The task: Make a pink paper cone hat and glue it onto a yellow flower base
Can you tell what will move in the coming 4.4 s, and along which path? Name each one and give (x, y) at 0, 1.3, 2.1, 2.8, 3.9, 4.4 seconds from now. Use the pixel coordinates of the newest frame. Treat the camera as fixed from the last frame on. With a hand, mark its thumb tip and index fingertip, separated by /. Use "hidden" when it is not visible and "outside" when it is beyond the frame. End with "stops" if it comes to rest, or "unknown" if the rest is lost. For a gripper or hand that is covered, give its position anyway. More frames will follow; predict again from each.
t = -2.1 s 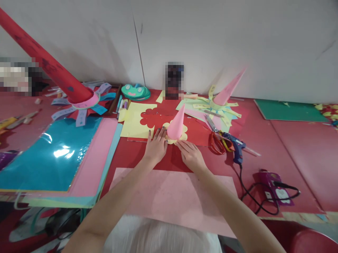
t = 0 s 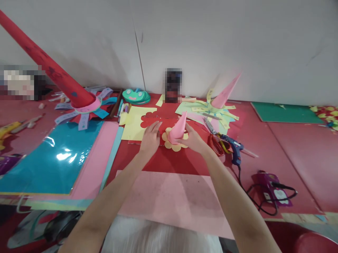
left hand: (158, 133)/(163, 123) (175, 137)/(172, 120) (168, 135)/(171, 120) (174, 138)/(176, 122) (175, 142)/(175, 125) (174, 142)/(175, 125)
right hand: (175, 137)/(178, 119) (185, 149)/(182, 142) (191, 140)/(186, 134) (185, 141)/(184, 130) (190, 136)/(186, 128) (186, 138)/(183, 128)

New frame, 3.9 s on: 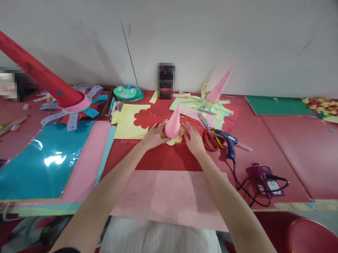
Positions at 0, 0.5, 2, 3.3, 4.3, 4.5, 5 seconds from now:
left hand: (169, 139)/(169, 122) (169, 139)/(169, 122) (165, 140)/(164, 122) (167, 152)/(173, 144) (170, 148)/(176, 143) stops
right hand: (184, 132)/(180, 124) (181, 134)/(177, 125) (177, 138)/(178, 125) (177, 138)/(177, 123) (176, 137)/(176, 123) (184, 134)/(185, 121) (231, 143)/(234, 147)

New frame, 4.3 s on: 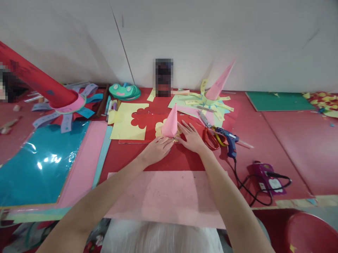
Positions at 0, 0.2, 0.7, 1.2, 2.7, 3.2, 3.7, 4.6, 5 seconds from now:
blue hot glue gun: (230, 138) (230, 138) (230, 138) (237, 136) (194, 143) (194, 143) (194, 143) (199, 143) (238, 141)
left hand: (169, 148)/(175, 142) (169, 148)/(174, 143) (169, 147)/(173, 143) (168, 142)/(173, 142) (169, 139)/(169, 139) (170, 140)/(168, 140) (158, 131)/(159, 129) (160, 135)/(161, 130) (158, 134)/(162, 129)
right hand: (175, 136)/(175, 122) (184, 133)/(184, 119) (231, 141)/(235, 145) (234, 138)/(236, 141) (190, 152)/(196, 148) (190, 152)/(196, 148) (189, 151)/(196, 147) (189, 149)/(202, 146) (233, 143)/(234, 148)

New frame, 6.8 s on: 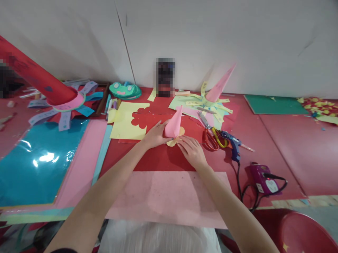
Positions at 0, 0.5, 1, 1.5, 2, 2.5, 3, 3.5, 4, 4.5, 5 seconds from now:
left hand: (174, 139)/(173, 122) (169, 140)/(164, 124) (168, 142)/(163, 127) (173, 153)/(169, 138) (172, 151)/(171, 140) (166, 135)/(164, 125) (168, 136)/(164, 125) (168, 138)/(164, 126) (163, 136)/(165, 125) (165, 136)/(166, 126) (164, 131)/(166, 123)
right hand: (181, 145)/(176, 140) (176, 147)/(177, 134) (176, 148)/(178, 134) (177, 148)/(178, 136) (179, 148)/(177, 139) (182, 137)/(180, 127) (184, 138)/(183, 127) (183, 140)/(180, 130) (183, 141)/(180, 133) (177, 147)/(178, 139) (181, 139)/(180, 129)

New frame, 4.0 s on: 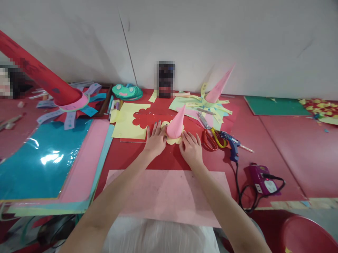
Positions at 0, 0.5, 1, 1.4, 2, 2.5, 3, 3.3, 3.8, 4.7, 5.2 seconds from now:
left hand: (164, 136)/(166, 125) (165, 136)/(166, 127) (165, 131)/(167, 123) (164, 131)/(166, 123) (164, 132)/(166, 123) (164, 132)/(166, 123) (167, 134)/(167, 124) (167, 134)/(166, 124) (164, 133)/(167, 124) (175, 133)/(167, 114) (169, 131)/(168, 121)
right hand: (183, 141)/(180, 133) (177, 147)/(178, 139) (181, 139)/(180, 129) (181, 139)/(180, 129) (177, 138)/(182, 128) (176, 139)/(181, 128) (174, 139)/(181, 128) (175, 139)/(181, 128) (179, 137)/(182, 128) (183, 143)/(183, 133) (229, 144)/(231, 142)

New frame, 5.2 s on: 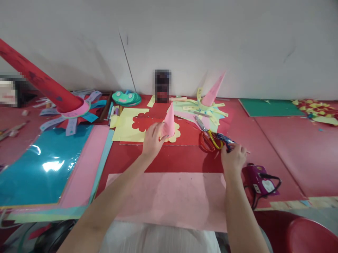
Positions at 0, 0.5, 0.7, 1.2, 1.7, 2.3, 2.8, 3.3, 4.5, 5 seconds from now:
left hand: (167, 134)/(166, 125) (161, 134)/(161, 125) (161, 136)/(161, 128) (160, 136)/(160, 127) (160, 136)/(161, 128) (160, 136)/(161, 128) (159, 134)/(160, 125) (158, 132)/(161, 125) (170, 146)/(175, 142) (169, 144)/(175, 141)
right hand: (226, 145)/(228, 144) (184, 145)/(182, 138) (172, 146)/(172, 136) (175, 147)/(173, 136) (176, 148)/(172, 140) stops

